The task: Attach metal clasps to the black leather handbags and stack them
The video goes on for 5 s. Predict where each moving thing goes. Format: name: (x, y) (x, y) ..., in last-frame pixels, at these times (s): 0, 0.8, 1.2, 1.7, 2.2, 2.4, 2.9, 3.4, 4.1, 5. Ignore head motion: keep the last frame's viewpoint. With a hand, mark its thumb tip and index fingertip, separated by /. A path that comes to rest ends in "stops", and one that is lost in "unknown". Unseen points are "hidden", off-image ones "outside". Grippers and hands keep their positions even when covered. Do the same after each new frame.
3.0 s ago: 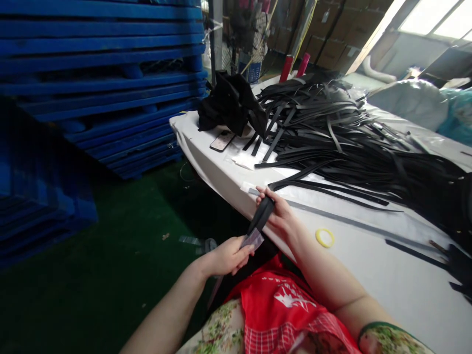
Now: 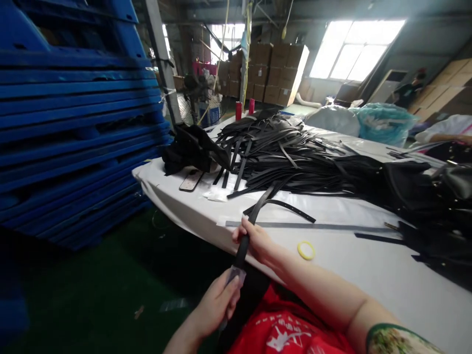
pair of black leather straps: (246, 240) (250, 252) (245, 241) (257, 162) hidden hidden (282, 199) (268, 192) (301, 198) (308, 247)
long clear plastic sleeve: (224, 320) (227, 337) (220, 319) (232, 316) hidden hidden outside (232, 351) (275, 301) hidden
left hand: (239, 276)/(241, 289) (240, 288)/(240, 301) (231, 261)/(231, 269) (251, 204)/(248, 210) unknown
right hand: (245, 214)/(246, 232) (253, 218)/(249, 235) (245, 201)/(222, 214) outside/(228, 43) unknown

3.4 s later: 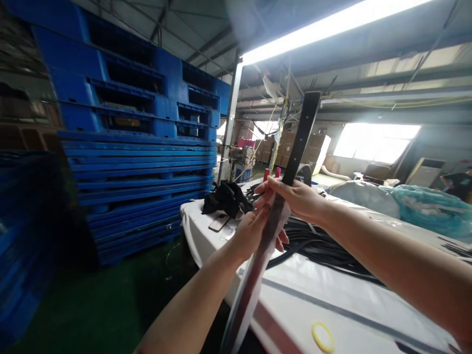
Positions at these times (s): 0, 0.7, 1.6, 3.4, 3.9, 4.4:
pair of black leather straps: (273, 221) (282, 222) (279, 232) (333, 260) (347, 256) (360, 252)
long clear plastic sleeve: (247, 290) (269, 264) (266, 282) (323, 263) (343, 257) (360, 252)
left hand: (269, 203)/(283, 225) (298, 186)/(302, 208) (295, 178)/(305, 201) unknown
right hand: (268, 179)/(257, 192) (301, 134)/(287, 145) (313, 128)/(301, 124) outside unknown

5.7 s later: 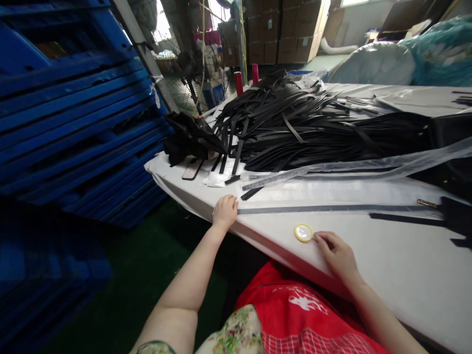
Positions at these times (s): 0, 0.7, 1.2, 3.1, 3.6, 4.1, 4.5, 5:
long clear plastic sleeve: hidden hidden hidden (461, 190) (363, 219) (273, 246) (204, 266) (208, 227)
left hand: (236, 205)/(238, 201) (304, 248)/(305, 232) (271, 214)/(271, 208) unknown
right hand: (317, 239)/(314, 238) (319, 239)/(316, 239) (316, 231)/(314, 231) (419, 201)/(413, 197) unknown

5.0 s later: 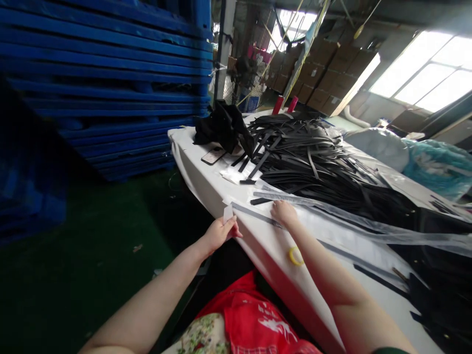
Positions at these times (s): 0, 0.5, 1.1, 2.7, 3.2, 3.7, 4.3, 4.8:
long clear plastic sleeve: (228, 214) (247, 205) (249, 205) hidden hidden (179, 276) (191, 273) (185, 288)
pair of black leather straps: hidden hidden hidden (292, 174) (293, 183) (294, 202) (302, 202) (300, 200)
left hand: (238, 216)/(236, 230) (253, 212)/(254, 219) (259, 188)/(250, 191) unknown
right hand: (273, 209)/(272, 208) (277, 204)/(275, 205) (316, 234)/(314, 230) (305, 163)/(296, 164) unknown

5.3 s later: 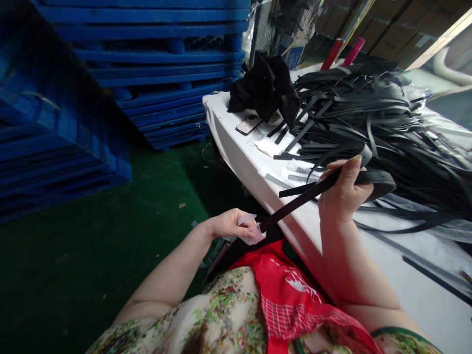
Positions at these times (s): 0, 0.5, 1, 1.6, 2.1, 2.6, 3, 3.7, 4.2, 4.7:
long clear plastic sleeve: (227, 243) (225, 247) (246, 238) (246, 245) (246, 245) (248, 246) (247, 251) (251, 245) (248, 233) (272, 234)
pair of black leather straps: (369, 176) (364, 177) (306, 190) (389, 197) (381, 197) (357, 189) (305, 195) (291, 178) (284, 173) (335, 192)
left hand: (257, 240)/(256, 237) (255, 248)/(254, 243) (267, 212)/(266, 212) (276, 241)/(268, 239) (273, 244)/(267, 242) (275, 247)/(267, 244) (279, 241)/(270, 245) (272, 212)/(271, 206) (279, 203)/(277, 201) (290, 220)/(282, 234)
right hand: (361, 159)/(329, 171) (355, 159)/(326, 171) (279, 188)/(268, 194) (466, 183)/(379, 180) (453, 185)/(369, 187) (389, 174)/(335, 182) (274, 206)/(266, 204) (266, 217)/(265, 220) (280, 206)/(272, 206) (354, 167)/(334, 168)

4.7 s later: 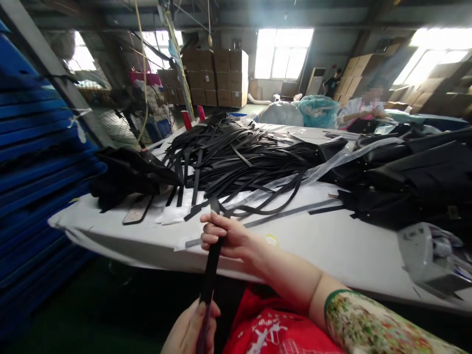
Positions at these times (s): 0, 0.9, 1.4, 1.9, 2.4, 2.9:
long clear plastic sleeve: (202, 332) (221, 298) (209, 301) (196, 305) outside (178, 351)
pair of black leather straps: (216, 241) (229, 233) (217, 218) (198, 238) (184, 248) (187, 237)
left hand: (207, 297)/(220, 311) (221, 272)/(228, 284) unknown
right hand: (212, 213)/(203, 222) (223, 207)/(215, 218) (200, 223)/(200, 225) (171, 208)/(167, 222) (168, 206)/(169, 217) (173, 187)/(172, 201)

